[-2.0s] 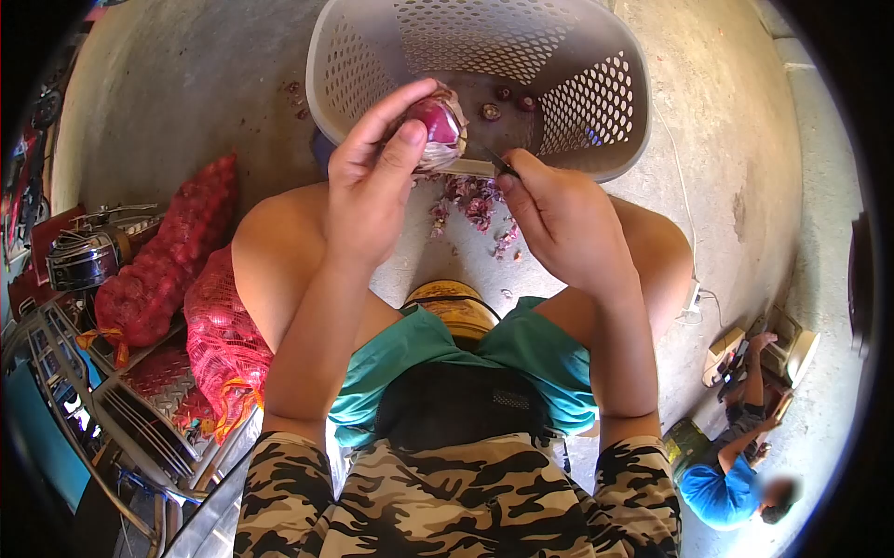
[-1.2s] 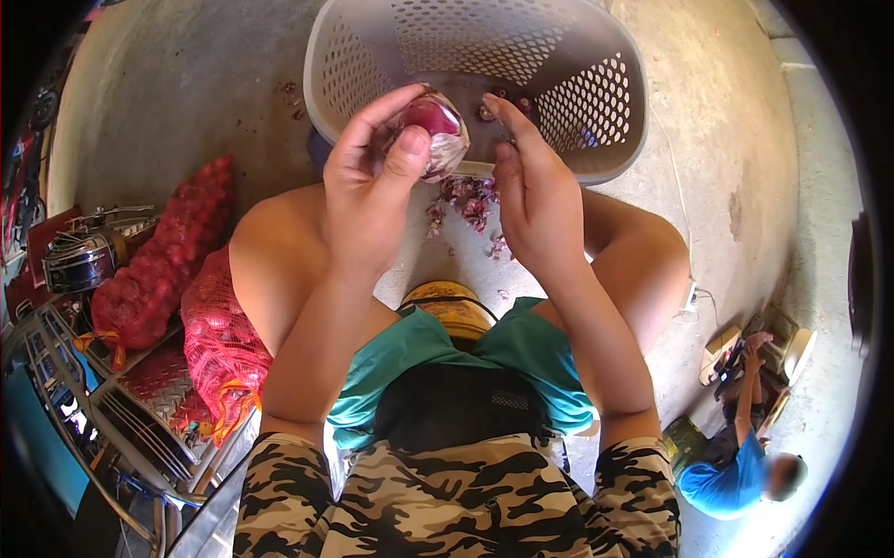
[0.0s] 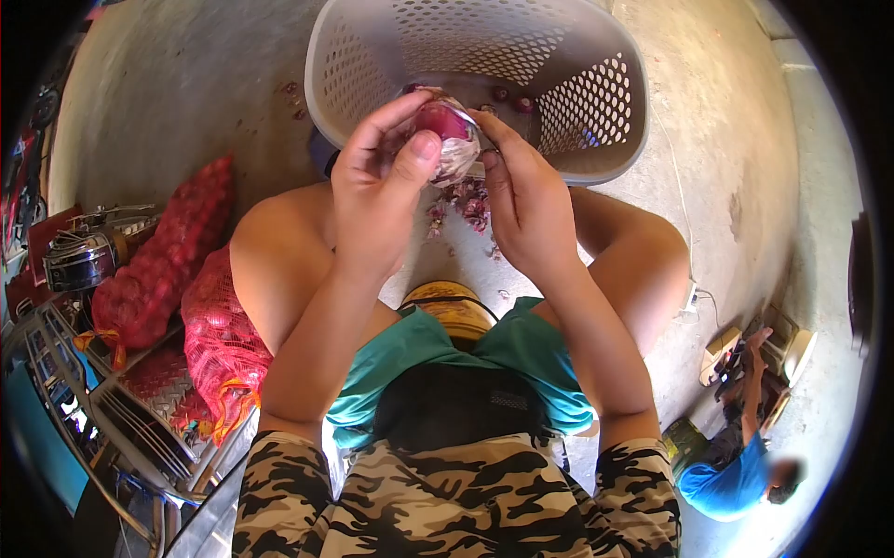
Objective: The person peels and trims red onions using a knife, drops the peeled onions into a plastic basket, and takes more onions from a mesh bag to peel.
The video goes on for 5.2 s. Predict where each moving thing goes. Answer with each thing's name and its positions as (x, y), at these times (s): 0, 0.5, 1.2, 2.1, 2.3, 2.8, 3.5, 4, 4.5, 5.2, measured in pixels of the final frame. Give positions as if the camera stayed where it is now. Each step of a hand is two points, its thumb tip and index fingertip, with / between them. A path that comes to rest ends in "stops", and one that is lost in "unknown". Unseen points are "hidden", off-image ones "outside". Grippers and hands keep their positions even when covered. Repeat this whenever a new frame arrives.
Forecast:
red onion: (444, 137) (438, 134) (466, 157) (464, 156) (463, 159) (471, 165) (451, 162) (451, 168) (457, 172) (465, 171)
knife with blue handle: hidden (508, 160) (540, 172) (531, 175) (555, 160) (559, 160) (501, 151) (501, 161) (515, 152) (547, 147)
left hand: (432, 140)/(425, 98) (438, 143)/(428, 95) (475, 187)/(465, 122) (484, 174)/(479, 142) (489, 181)/(484, 134) (488, 196)/(483, 131) (478, 190)/(459, 138) (474, 198)/(457, 144) (481, 207)/(466, 144) (481, 208)/(471, 132)
right hand: (487, 160)/(476, 117) (490, 162)/(489, 112) (497, 177)/(501, 134) (500, 165)/(515, 147) (509, 158)/(521, 145) (527, 145)/(516, 145) (506, 172)/(510, 161) (503, 176)/(506, 166) (512, 168)/(515, 157) (519, 142)/(516, 138)

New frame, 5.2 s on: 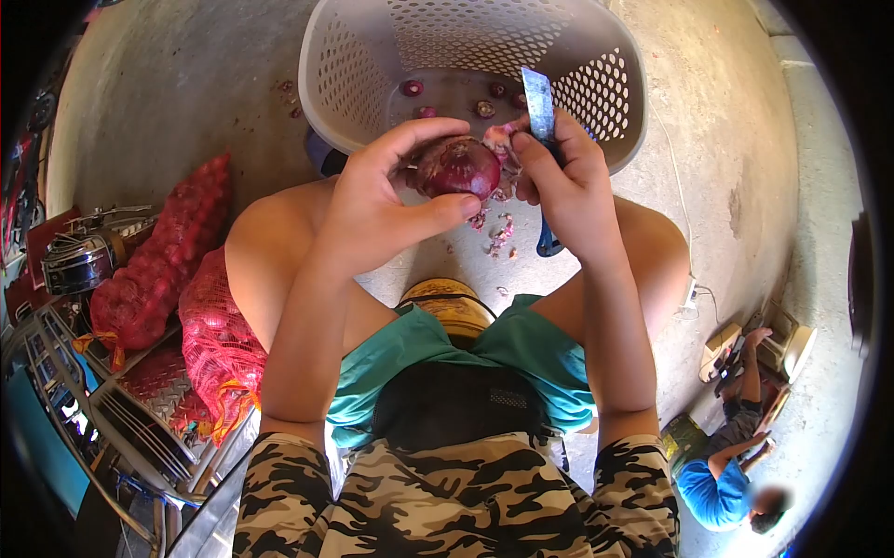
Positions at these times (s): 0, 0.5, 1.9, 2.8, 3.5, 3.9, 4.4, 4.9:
red onion: (460, 167) (458, 155) (457, 161) (432, 148) (433, 145) (433, 144) (433, 141) (436, 155)
knife with blue handle: (543, 142) (543, 154) (549, 166) (492, 156) (490, 154) (487, 151) (529, 161) (519, 162)
left hand: (476, 206)/(466, 128) (481, 194)/(463, 117) (472, 163)/(479, 130) (468, 180)/(439, 104) (477, 183)/(441, 106) (472, 174)/(438, 108) (471, 175)/(437, 105) (464, 187)/(453, 113)
right hand: (515, 137)/(512, 134) (502, 150)/(503, 140) (505, 155)/(522, 144) (492, 175)/(499, 165) (491, 168)/(494, 148) (485, 166)/(489, 143) (484, 161)/(505, 135) (482, 176)/(489, 158)

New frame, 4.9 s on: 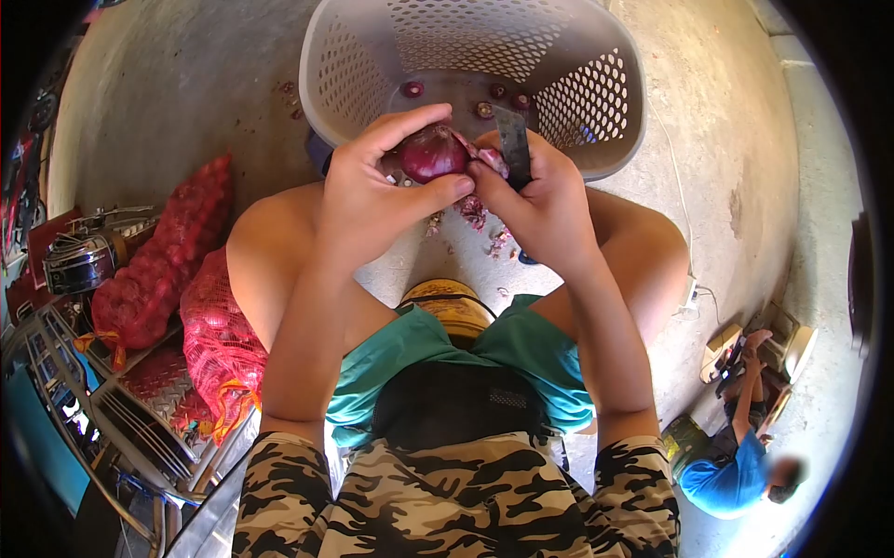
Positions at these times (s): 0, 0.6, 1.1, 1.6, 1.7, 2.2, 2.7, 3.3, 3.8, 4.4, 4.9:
red onion: (434, 155) (444, 152) (423, 133) (426, 136) (429, 136) (427, 136) (432, 136) (444, 150) (429, 142) (422, 148) (449, 165)
knife with blue handle: (517, 162) (549, 171) (543, 141) (477, 155) (477, 155) (474, 152) (481, 177) (514, 156) (533, 165) (509, 163) (521, 209)
left hand: (462, 187)/(451, 113) (462, 179)/(459, 110) (417, 128)/(422, 105) (410, 131)/(423, 115) (418, 136)/(421, 118) (445, 141)/(412, 123) (447, 139)/(416, 120) (471, 169)/(433, 126) (442, 156)/(428, 106) (422, 157)/(435, 112) (477, 180)/(461, 139)
right hand: (480, 176)/(487, 157) (507, 152)/(521, 144) (537, 143)/(532, 132) (469, 170)/(483, 160) (467, 169)/(482, 160) (466, 160)/(476, 153) (479, 149)/(489, 151) (480, 155)/(496, 147) (501, 144)/(498, 139) (495, 184)/(507, 160) (484, 147)/(490, 142)

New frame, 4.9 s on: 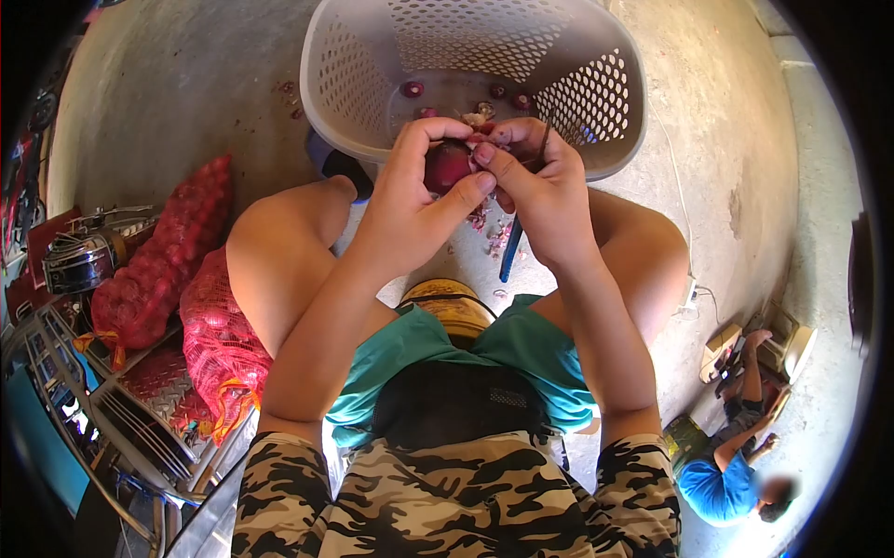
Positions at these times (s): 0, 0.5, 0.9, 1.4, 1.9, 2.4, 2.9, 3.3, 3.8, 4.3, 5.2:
red onion: (451, 165) (449, 157) (430, 147) (440, 157) (443, 143) (423, 136) (436, 149) (463, 182) (460, 198) (450, 182) (468, 188)
knife with blue handle: (522, 209) (526, 201) (544, 191) (533, 205) (529, 233) (510, 176) (517, 167) (570, 260) (547, 200) (542, 194) (530, 167)
left hand: (479, 180)/(463, 139) (464, 167)/(460, 121) (407, 148)/(419, 106) (462, 176)/(439, 121) (456, 173)/(434, 110) (406, 153)/(414, 93) (453, 159)/(445, 116) (464, 218)/(474, 146) (450, 241)/(479, 162) (442, 226)/(460, 147) (468, 227)/(476, 153)
right hand: (486, 147)/(492, 142) (502, 146)/(510, 145) (503, 150)/(517, 145) (484, 168)/(488, 151) (503, 156)/(514, 152) (504, 193)/(512, 172) (493, 185)/(499, 157) (492, 209)/(485, 160) (494, 182)/(486, 171) (506, 167)/(492, 161) (508, 166)/(498, 162)

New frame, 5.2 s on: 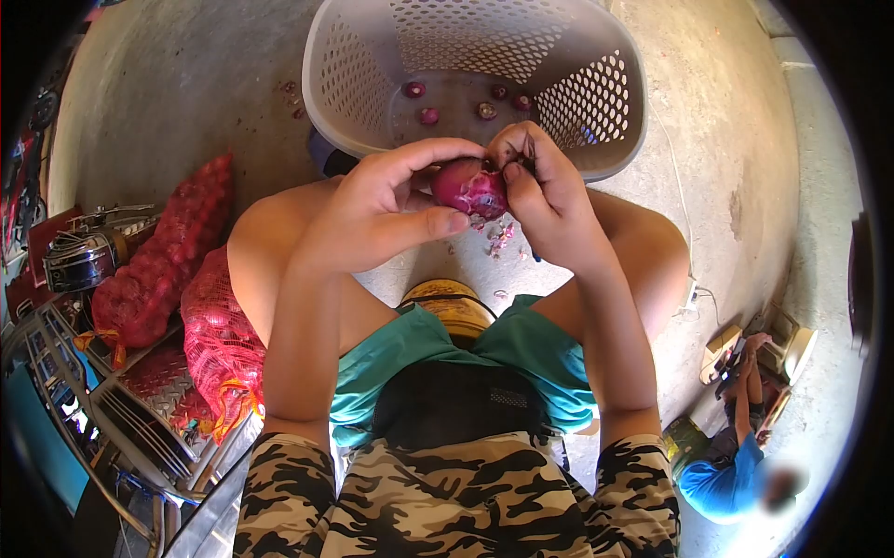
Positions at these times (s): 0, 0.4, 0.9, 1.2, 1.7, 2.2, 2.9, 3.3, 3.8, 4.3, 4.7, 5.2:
red onion: (468, 188) (471, 185) (437, 134) (450, 140) (397, 101) (432, 124) (450, 139) (412, 114) (431, 124) (445, 130) (431, 122) (434, 129)
knife with blue handle: (529, 167) (545, 167) (567, 176) (539, 176) (538, 199) (514, 173) (536, 179) (542, 186) (534, 165) (540, 183) (543, 186) (527, 164)
left hand: (468, 226)/(476, 154) (469, 226)/(478, 146) (446, 162)/(441, 98) (459, 171)/(448, 104) (400, 115)/(391, 83) (440, 158)/(420, 82) (464, 177)/(441, 110) (394, 118)/(406, 91) (408, 120)/(423, 98) (418, 124)/(436, 109) (403, 114)/(423, 100) (400, 120)/(435, 103)
right hand: (508, 166)/(498, 163) (512, 173)/(515, 158) (514, 177)/(528, 150) (481, 183)/(497, 174) (481, 213)/(496, 195) (499, 188)/(512, 167) (476, 184)/(496, 160) (479, 202)/(497, 174) (484, 180)/(500, 135) (490, 183)/(498, 159) (492, 191)/(501, 170) (491, 174)/(506, 157)

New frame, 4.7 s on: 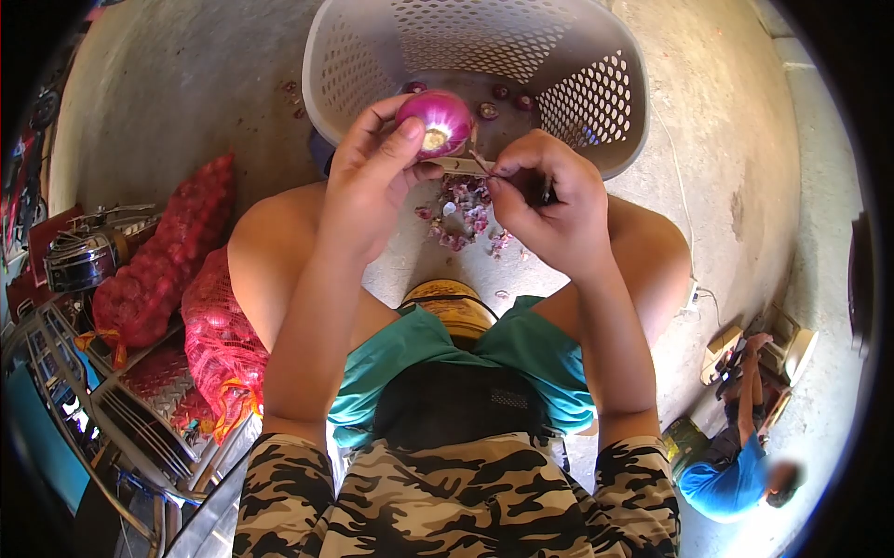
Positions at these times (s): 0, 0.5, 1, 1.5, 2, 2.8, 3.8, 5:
red onion: (433, 123) (436, 130) (448, 137) (454, 141) (459, 140) (425, 127) (441, 139) (447, 147)
knife with blue handle: (546, 188) (529, 166) (543, 169) (554, 171) (533, 168) (520, 176) (515, 154) (499, 146)
left hand: (404, 115)/(424, 101) (402, 121)/(436, 103) (417, 127)/(445, 104) (421, 127)/(451, 107) (423, 129)/(457, 111) (381, 113)/(438, 101) (442, 151)/(429, 112) (451, 166)/(432, 119)
right hand: (494, 193)/(503, 171) (493, 176)/(508, 159) (492, 164)/(501, 151) (496, 168)/(506, 155) (499, 168)/(509, 147) (503, 182)/(508, 168) (518, 146)/(512, 147) (497, 152)/(508, 148)

